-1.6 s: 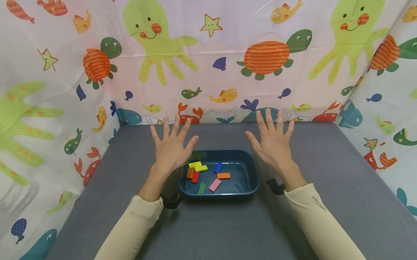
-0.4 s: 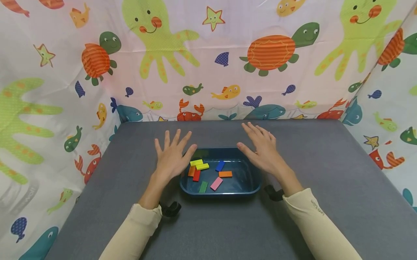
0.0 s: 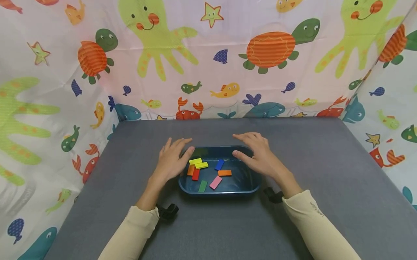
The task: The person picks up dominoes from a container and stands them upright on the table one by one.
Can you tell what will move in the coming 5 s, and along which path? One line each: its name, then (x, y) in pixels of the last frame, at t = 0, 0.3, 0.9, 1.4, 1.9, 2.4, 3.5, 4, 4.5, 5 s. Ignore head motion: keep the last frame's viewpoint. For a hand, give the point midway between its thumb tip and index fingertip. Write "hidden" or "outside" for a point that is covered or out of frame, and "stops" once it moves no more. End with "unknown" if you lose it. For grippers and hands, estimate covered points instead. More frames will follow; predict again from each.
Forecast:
orange domino: (225, 173) (225, 173) (225, 173) (225, 173) (225, 173) (224, 173) (222, 169) (253, 142) (268, 144) (269, 153)
left hand: (195, 144) (195, 148) (194, 152) stops
right hand: (235, 145) (231, 154) (222, 164) (223, 169) (224, 172) (222, 175) (220, 170) (253, 145) (268, 147) (268, 154)

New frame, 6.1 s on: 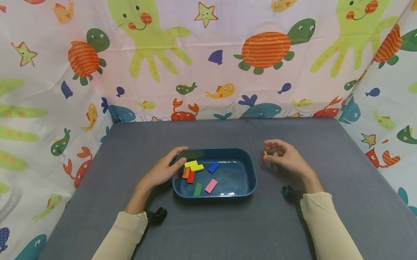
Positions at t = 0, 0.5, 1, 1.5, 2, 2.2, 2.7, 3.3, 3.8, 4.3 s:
right hand: (264, 150) (252, 146) (235, 154) (221, 164) (210, 178) (211, 179) (211, 182) (209, 186) (208, 186) (210, 180)

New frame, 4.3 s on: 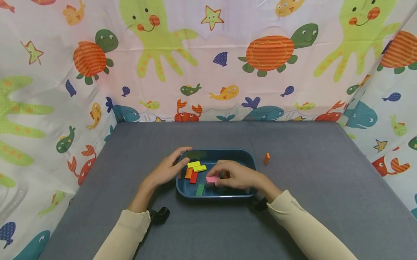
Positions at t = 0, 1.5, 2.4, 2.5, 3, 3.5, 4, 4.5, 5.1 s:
pink domino: (212, 180) (277, 145) (273, 157) stops
right hand: (213, 180) (277, 148) (273, 159) (273, 159) (273, 160) (273, 158) (273, 147) (256, 149) (222, 154)

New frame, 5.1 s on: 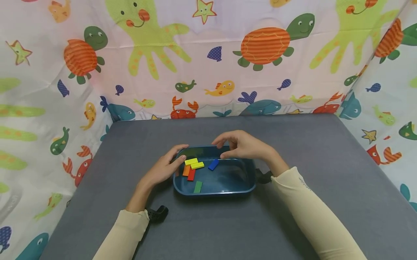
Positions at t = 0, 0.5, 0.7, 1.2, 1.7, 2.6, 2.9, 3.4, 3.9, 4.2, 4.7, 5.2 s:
blue domino: (214, 165) (214, 165) (214, 165) (211, 167) (209, 169) (209, 170) (209, 171) (208, 172) (207, 170) (209, 164) (238, 145) (269, 135)
right hand: (218, 151) (213, 161) (214, 163) (213, 167) (210, 167) (210, 169) (210, 171) (209, 173) (208, 171) (211, 164) (239, 146) (269, 137)

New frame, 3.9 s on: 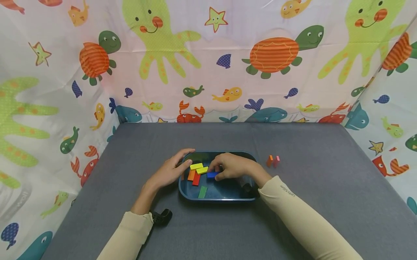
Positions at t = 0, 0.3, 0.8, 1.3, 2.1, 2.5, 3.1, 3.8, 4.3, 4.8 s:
blue domino: (212, 175) (216, 168) (246, 150) (276, 141) (286, 157) (284, 160) stops
right hand: (213, 176) (217, 169) (246, 151) (276, 143) (286, 159) (284, 162) (282, 162) (282, 162) (284, 151) (252, 147)

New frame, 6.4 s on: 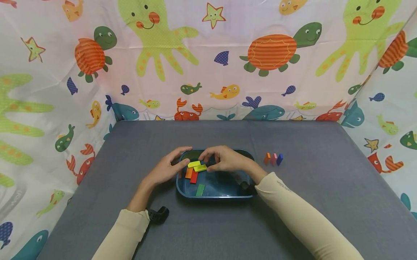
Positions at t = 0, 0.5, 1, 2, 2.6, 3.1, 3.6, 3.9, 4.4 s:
yellow domino: (200, 168) (200, 168) (201, 168) (200, 170) (200, 173) (202, 174) (207, 168) (224, 154) (276, 139)
right hand: (206, 165) (204, 167) (203, 167) (200, 170) (200, 173) (200, 175) (207, 169) (223, 155) (275, 142)

